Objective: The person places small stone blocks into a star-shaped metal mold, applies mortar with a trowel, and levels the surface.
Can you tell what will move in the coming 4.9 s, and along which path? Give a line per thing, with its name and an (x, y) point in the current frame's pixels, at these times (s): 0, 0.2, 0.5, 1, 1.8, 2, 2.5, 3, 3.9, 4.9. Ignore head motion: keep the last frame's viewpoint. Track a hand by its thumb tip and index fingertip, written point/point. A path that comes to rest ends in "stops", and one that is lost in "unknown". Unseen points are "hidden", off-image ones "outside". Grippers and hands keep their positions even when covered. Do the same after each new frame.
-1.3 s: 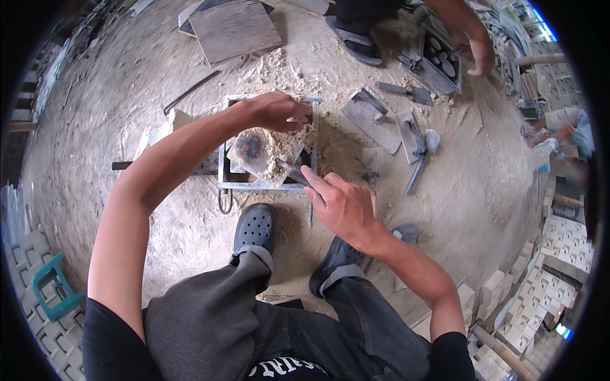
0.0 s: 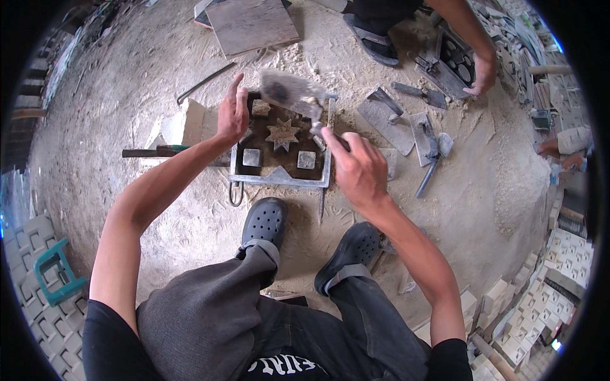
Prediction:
square-bladed metal trowel: (297, 99) (338, 95) (316, 113) (344, 139) (460, 145) (463, 127) (461, 128) (467, 123) (467, 131) (410, 146)
left hand: (245, 90)/(243, 76) (285, 124)/(286, 91) (283, 162)/(288, 125) (267, 149)/(267, 108) (314, 167)/(331, 127) (310, 168)/(328, 131) (311, 173)/(329, 138) (310, 178)/(329, 145) (323, 168)/(339, 135) (293, 168)/(273, 121)
right hand: (342, 150)/(327, 131) (367, 156)/(357, 132) (354, 173)/(344, 146) (369, 200)/(372, 173) (464, 159)/(464, 158) (470, 140)/(468, 144) (467, 142)/(466, 145) (469, 131)/(469, 133) (463, 144)/(464, 145) (424, 189)/(427, 178)

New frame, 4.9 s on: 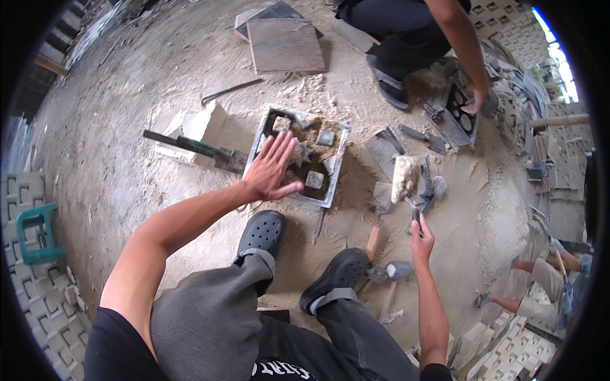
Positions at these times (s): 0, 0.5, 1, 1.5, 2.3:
square-bladed metal trowel: (407, 183) (318, 146) (288, 157) (285, 157) (329, 147)
left hand: (301, 184)/(291, 138) (282, 187)/(261, 132) (275, 195)/(251, 137) (275, 193)/(250, 136) unknown
right hand: (415, 223)/(419, 214) (355, 188)/(357, 171) (331, 191)/(325, 175) (329, 192)/(324, 174) (367, 195)/(365, 179)

